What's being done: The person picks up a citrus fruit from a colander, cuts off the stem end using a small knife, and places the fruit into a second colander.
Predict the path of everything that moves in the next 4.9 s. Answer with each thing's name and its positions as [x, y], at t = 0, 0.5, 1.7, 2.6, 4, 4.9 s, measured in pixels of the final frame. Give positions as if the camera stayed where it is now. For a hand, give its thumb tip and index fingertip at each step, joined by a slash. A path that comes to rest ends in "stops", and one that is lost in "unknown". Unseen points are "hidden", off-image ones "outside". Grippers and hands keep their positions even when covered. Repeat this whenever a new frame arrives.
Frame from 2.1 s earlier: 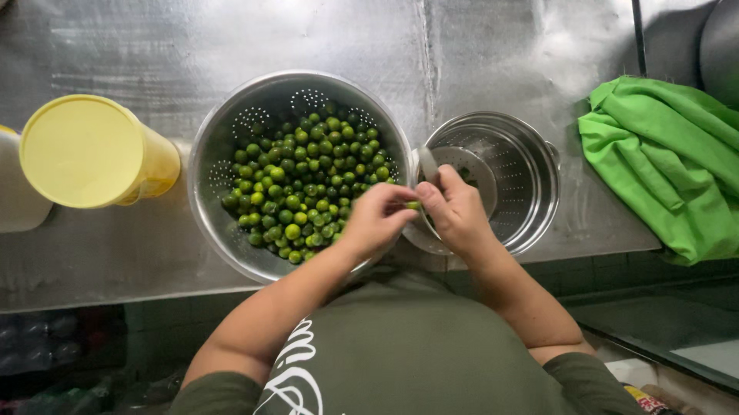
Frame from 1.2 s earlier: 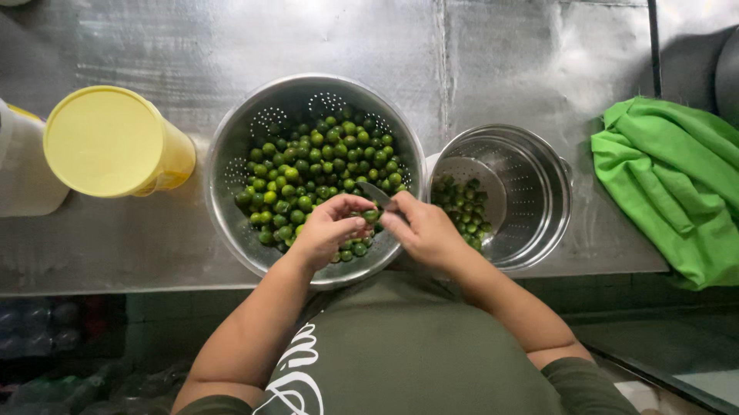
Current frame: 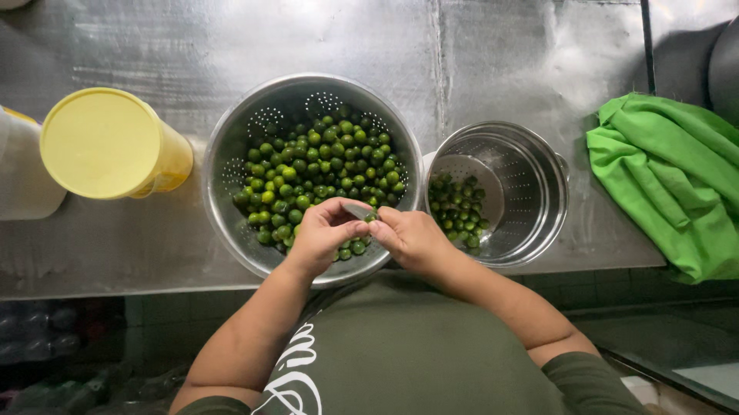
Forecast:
small knife: [365, 213] [439, 175] [371, 211] [381, 203] [366, 209] [367, 212]
small green citrus fruit: hidden hidden [366, 226] [375, 214] hidden hidden
left hand: [363, 224]/[366, 210] [436, 224]/[435, 202] [360, 233]/[364, 220] [372, 223]/[374, 207] [360, 240]/[362, 219] [369, 229]/[371, 208]
right hand: [371, 227]/[382, 231] [432, 191]/[439, 197] [373, 234]/[385, 224] [383, 224]/[395, 220] [368, 235]/[379, 223] [378, 223]/[388, 227]

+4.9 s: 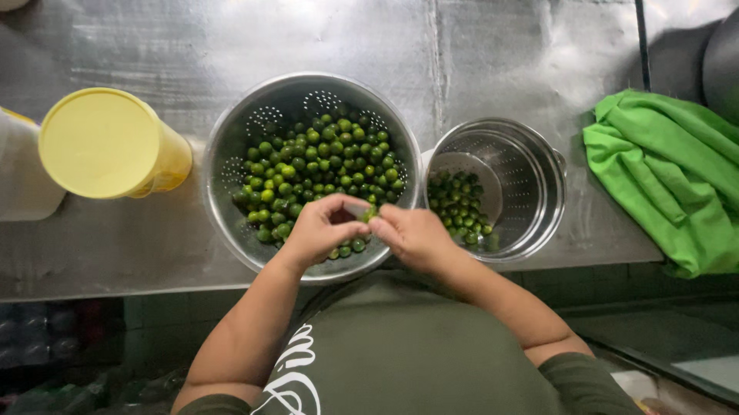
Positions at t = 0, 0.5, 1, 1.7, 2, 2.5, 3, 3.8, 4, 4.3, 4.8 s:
small knife: [364, 211] [447, 179] [387, 188] [389, 193] [376, 206] [368, 212] [362, 219] [419, 184] [377, 197] [373, 200] [370, 206]
left hand: [366, 228]/[368, 207] [427, 204]/[431, 187] [342, 189]/[346, 181] [365, 208]/[367, 198] [366, 230]/[369, 212] [354, 235]/[360, 220] [358, 234]/[364, 221] [356, 233]/[350, 218] [357, 223]/[355, 212] [355, 219]/[360, 202] [354, 227]/[360, 210]
right hand: [375, 222]/[385, 226] [442, 189]/[447, 201] [392, 206]/[396, 204] [392, 217]/[396, 203] [377, 231]/[385, 219] [367, 238]/[381, 226] [369, 237]/[378, 234] [414, 210]/[422, 197] [388, 214]/[390, 206] [369, 225]/[376, 214] [367, 231]/[376, 218]

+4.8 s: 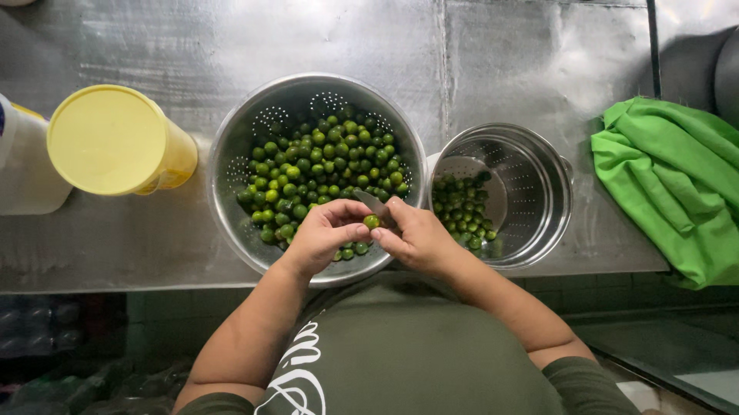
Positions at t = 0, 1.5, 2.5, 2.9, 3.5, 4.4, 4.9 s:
small knife: [379, 209] [445, 185] [379, 203] [378, 210] [390, 198] [393, 198] [369, 205]
small green citrus fruit: hidden hidden [371, 216] [372, 222] [386, 205] hidden hidden
left hand: [361, 229]/[368, 213] [407, 214]/[414, 192] [363, 224]/[369, 208] [363, 229]/[367, 216] [376, 214]/[382, 199] [302, 181]/[300, 173] [358, 225]/[362, 208]
right hand: [375, 233]/[384, 221] [432, 202]/[441, 202] [375, 227]/[386, 218] [376, 231]/[388, 226] [388, 218]/[399, 217] [386, 216]/[392, 210] [368, 228]/[374, 217]

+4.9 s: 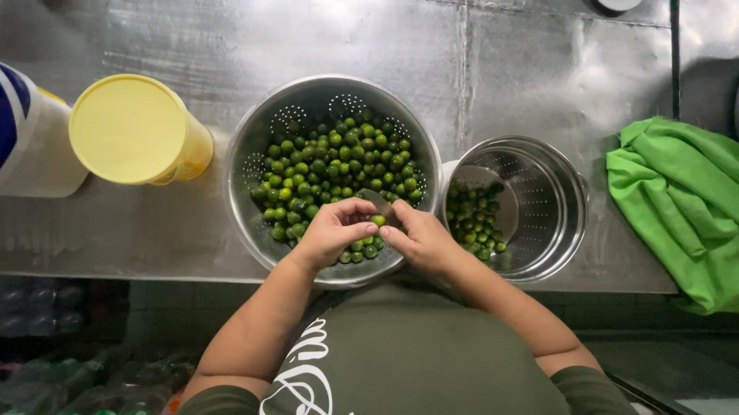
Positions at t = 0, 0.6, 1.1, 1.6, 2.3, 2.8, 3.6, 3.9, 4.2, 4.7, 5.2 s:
small knife: [385, 209] [385, 217] [376, 216] [486, 178] [406, 205] [386, 212] [383, 222] [379, 221] [450, 193] [459, 191] [433, 195]
small green citrus fruit: [378, 220] [379, 230] [382, 223] [445, 211] hidden hidden hidden hidden hidden hidden hidden
small green citrus fruit: hidden hidden hidden hidden hidden [379, 224] [385, 233] [387, 225] [416, 213] hidden hidden
left hand: [372, 228]/[377, 211] [373, 238]/[378, 222] [372, 232]/[379, 216] [438, 222]/[442, 201] [360, 193]/[357, 179] [368, 230]/[373, 215] [375, 235]/[374, 228] [380, 231]/[379, 221] [417, 222]/[412, 207] [407, 172]/[421, 154] [404, 187]/[409, 181]
right hand: [383, 231]/[388, 221] [382, 238]/[393, 232] [379, 233]/[389, 238] [463, 199]/[468, 203] [406, 226]/[410, 220] [381, 237]/[389, 222] [384, 241]/[397, 239] [389, 235]/[396, 243] [430, 209]/[445, 210] [456, 209]/[455, 209] [441, 211]/[435, 206]

